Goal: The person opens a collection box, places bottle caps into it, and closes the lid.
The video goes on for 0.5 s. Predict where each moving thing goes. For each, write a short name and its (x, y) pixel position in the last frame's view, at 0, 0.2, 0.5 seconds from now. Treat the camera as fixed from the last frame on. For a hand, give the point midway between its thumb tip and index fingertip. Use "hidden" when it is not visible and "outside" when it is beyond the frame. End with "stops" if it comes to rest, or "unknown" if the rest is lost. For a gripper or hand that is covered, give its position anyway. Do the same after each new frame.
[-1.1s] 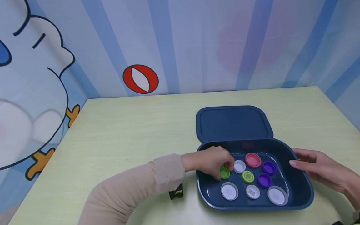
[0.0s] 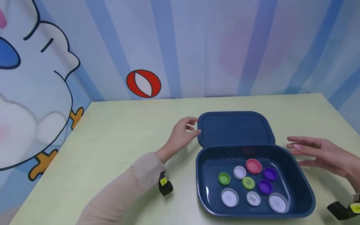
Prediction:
right hand: (281, 140) (279, 135) (276, 132)

